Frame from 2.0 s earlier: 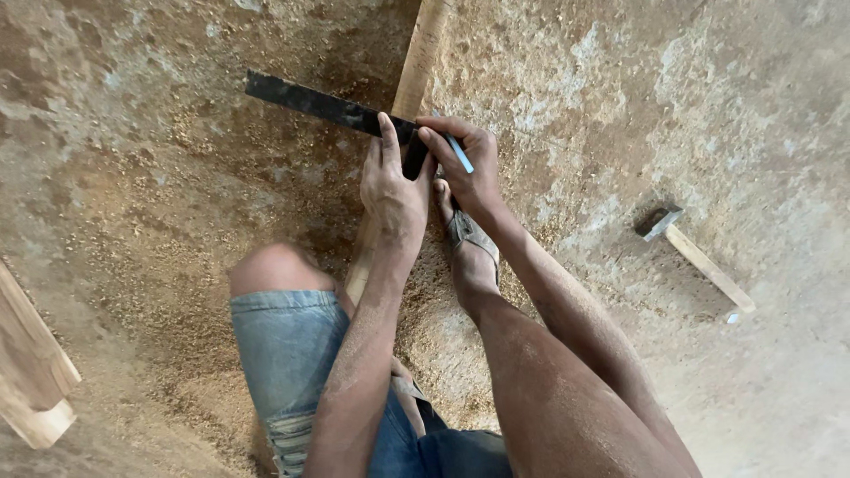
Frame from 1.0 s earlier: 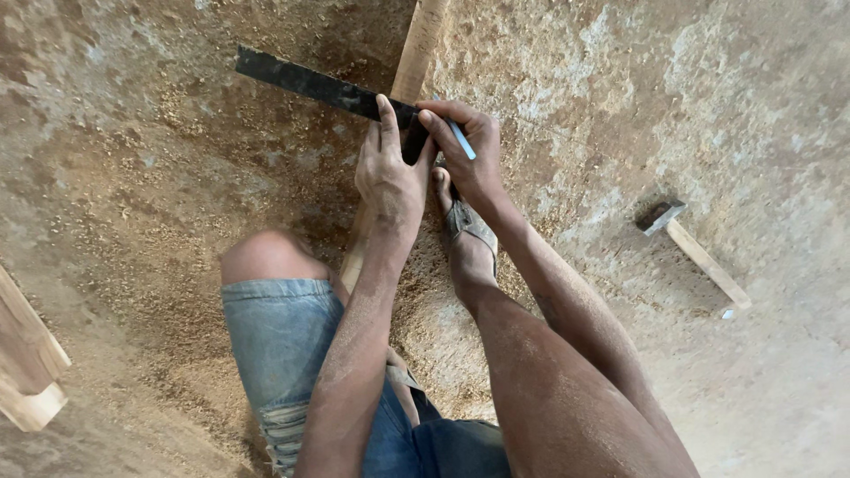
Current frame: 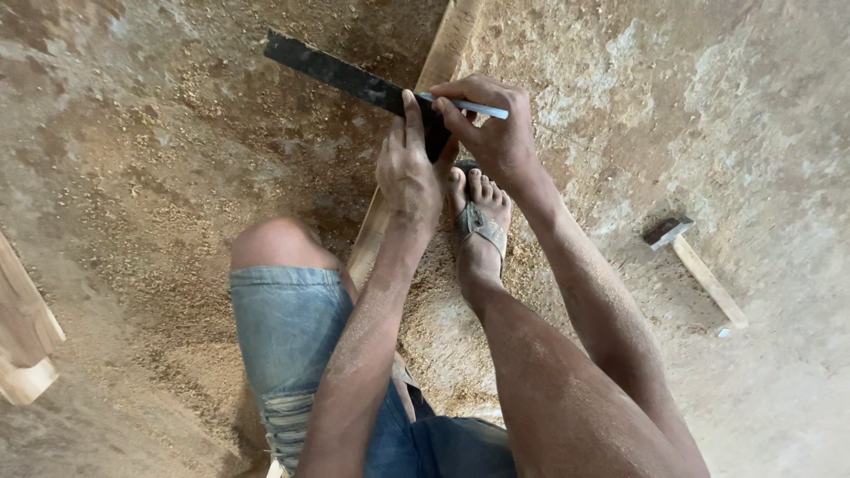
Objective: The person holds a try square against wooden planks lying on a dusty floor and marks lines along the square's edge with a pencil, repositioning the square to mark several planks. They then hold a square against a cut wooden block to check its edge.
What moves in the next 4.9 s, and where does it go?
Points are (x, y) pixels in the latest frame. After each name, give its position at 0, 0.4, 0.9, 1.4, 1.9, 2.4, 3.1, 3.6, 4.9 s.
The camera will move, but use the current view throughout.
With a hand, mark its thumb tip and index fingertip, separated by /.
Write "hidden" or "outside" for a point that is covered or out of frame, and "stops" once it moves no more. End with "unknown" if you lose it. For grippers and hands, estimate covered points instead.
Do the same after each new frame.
black try square: (368, 86) (366, 86) (368, 85) (381, 54) (380, 59) (380, 56) (579, 84) (585, 82) (380, 53)
light blue pencil: (469, 106) (483, 115) (487, 135) (504, 110) (506, 117) (504, 109) (640, 157) (647, 160) (506, 114)
left hand: (462, 121)/(403, 62) (466, 121)/(404, 64) (464, 117)/(406, 49) (482, 91)/(420, 16) (471, 103)/(413, 30) (479, 95)/(418, 26) (419, 138)/(390, 106) (446, 130)/(402, 88) (469, 112)/(414, 58)
right hand: (413, 80)/(407, 62) (428, 86)/(421, 80) (425, 87)/(417, 78) (440, 50)/(438, 40) (436, 59)/(434, 44) (441, 59)/(436, 53) (613, 138)/(608, 130) (618, 136)/(615, 138) (464, 87)/(455, 79)

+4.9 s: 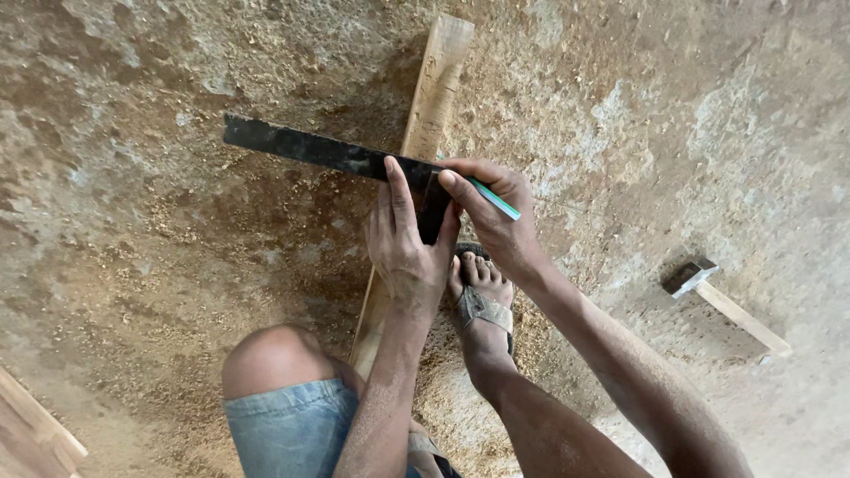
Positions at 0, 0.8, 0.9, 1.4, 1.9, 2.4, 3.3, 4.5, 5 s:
light blue pencil: (494, 199) (494, 197) (493, 196) (494, 196) (492, 195) (511, 212) (487, 186) (513, 183) (476, 160)
right hand: (445, 179)/(435, 168) (444, 177)/(434, 166) (444, 176)/(434, 166) (443, 175)/(432, 163) (442, 174)/(431, 162) (491, 183)/(466, 175) (450, 180)/(447, 161) (455, 159)/(456, 150) (431, 155)/(424, 144)

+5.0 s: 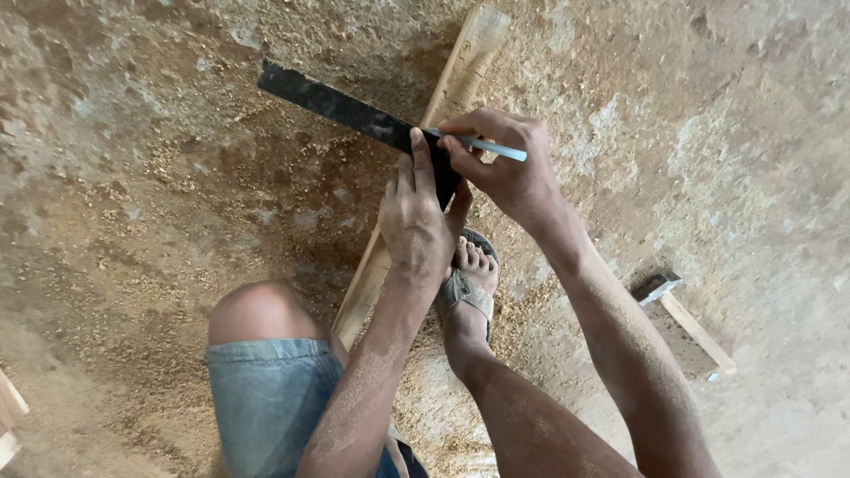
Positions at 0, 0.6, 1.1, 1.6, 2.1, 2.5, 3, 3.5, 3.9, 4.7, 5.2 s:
black try square: (369, 121) (378, 122) (392, 130) (392, 128) (416, 79) (417, 76) (420, 69) (419, 68) (420, 66) stops
light blue pencil: (483, 145) (579, 190) (503, 208) (516, 201) (537, 159) (538, 148) stops
left hand: (463, 181)/(411, 132) (467, 172)/(412, 123) (465, 188)/(413, 126) (479, 165)/(422, 106) (499, 133)/(446, 54) (496, 131)/(443, 53) (497, 127)/(446, 46) stops
right hand: (443, 134)/(438, 123) (528, 131)/(510, 115) (451, 167)/(452, 144) (461, 141)/(460, 118) (485, 91)/(479, 68) (490, 83)/(480, 54) (493, 72)/(486, 43) (494, 73)/(486, 46) (496, 69)/(489, 43) (493, 78)/(483, 53) (492, 76)/(484, 53)

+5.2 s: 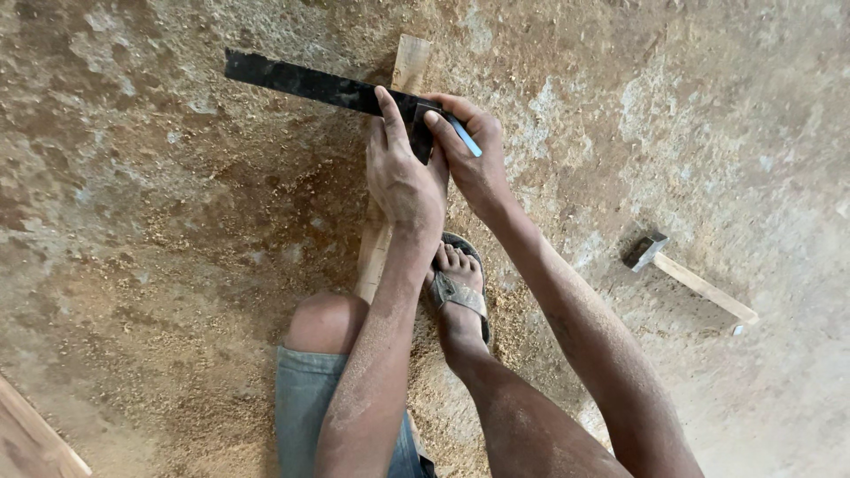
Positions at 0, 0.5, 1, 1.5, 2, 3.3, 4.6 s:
black try square: (340, 90) (343, 90) (343, 90) (341, 89) (335, 81) outside (51, 304)
light blue pencil: (464, 135) (490, 119) (449, 97) (457, 103) (473, 144) hidden outside
bundle of three wooden planks: (27, 438) (27, 438) (27, 438) (27, 438) (27, 438) (27, 438) outside
left hand: (443, 129)/(369, 66) (449, 114)/(371, 67) (453, 119)/(371, 75) (452, 119)/(371, 75) (433, 91)/(338, 19) outside outside
right hand: (404, 84)/(396, 66) (452, 45)/(437, 35) (395, 78)/(394, 66) (407, 86)/(407, 82) (407, 67)/(395, 104) outside (3, 346)/outside

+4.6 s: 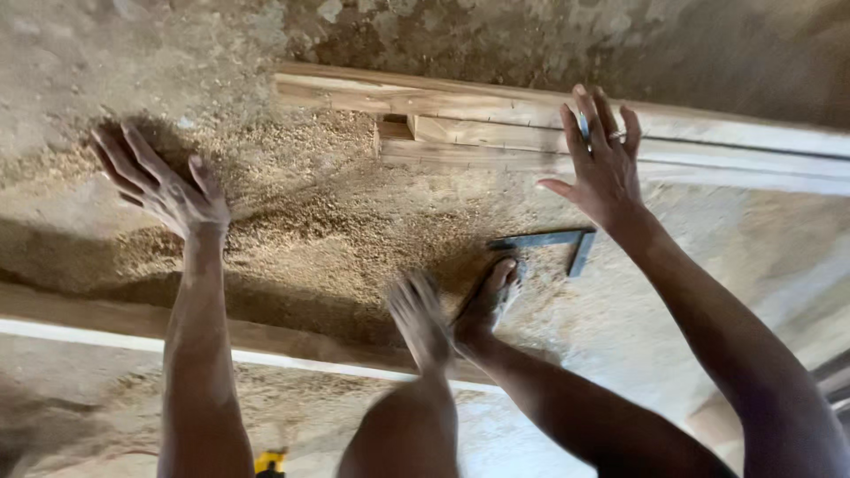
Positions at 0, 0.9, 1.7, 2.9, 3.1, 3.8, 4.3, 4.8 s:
black try square: (551, 239) (551, 239) (551, 239) (551, 239) (551, 239) (553, 235) (553, 238) (209, 180)
light blue pencil: (584, 131) (655, 110) (667, 111) (545, 104) (551, 99) (612, 187) (673, 275) (289, 239)
bundle of three wooden planks: (584, 135) (599, 146) (595, 146) (514, 150) (520, 149) (425, 120) stops
left hand: (191, 125)/(88, 78) (340, 79)/(340, 31) (419, 103)/(424, 43) (288, 113)/(256, 46) (286, 105)/(257, 38) (396, 233)/(404, 220) (459, 291)/(488, 273) (228, 242)/(257, 219)
right hand: (544, 190)/(568, 108) (581, 175)/(638, 97) (593, 173)/(646, 96) (497, 175)/(534, 91) (499, 170)/(538, 84) (573, 246)/(605, 224) (584, 298)/(597, 290) (295, 286)/(275, 249)

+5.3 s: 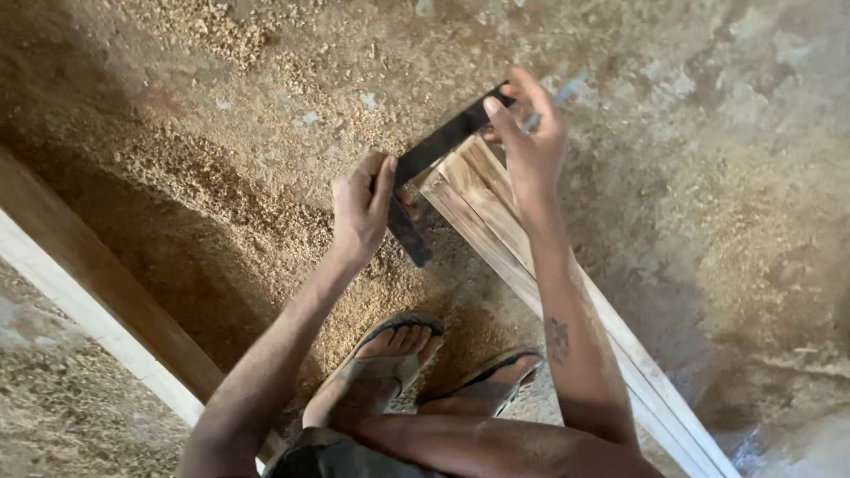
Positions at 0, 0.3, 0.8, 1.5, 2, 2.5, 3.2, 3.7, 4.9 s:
black try square: (438, 143) (451, 142) (456, 137) (457, 140) (460, 142) (463, 142) (459, 146) (454, 150) (450, 159)
light blue pencil: (554, 101) (525, 112) (509, 138) (497, 128) (497, 132) (499, 129) (500, 130) (544, 115) (603, 86)
left hand: (389, 162)/(404, 169) (406, 176)/(416, 172) (446, 214)/(393, 162) (467, 203)/(410, 166) (460, 194)/(412, 165) (461, 196)/(417, 173) (452, 200)/(413, 176) (447, 201)/(408, 178) (462, 195)/(423, 171)
right hand: (490, 102)/(519, 68) (486, 109)/(494, 95) (499, 101)/(495, 116) (499, 102)/(498, 112) (503, 106)/(502, 111) (506, 105)/(504, 117) (502, 111)/(496, 118) (495, 143)/(491, 139) (495, 224)/(448, 138)

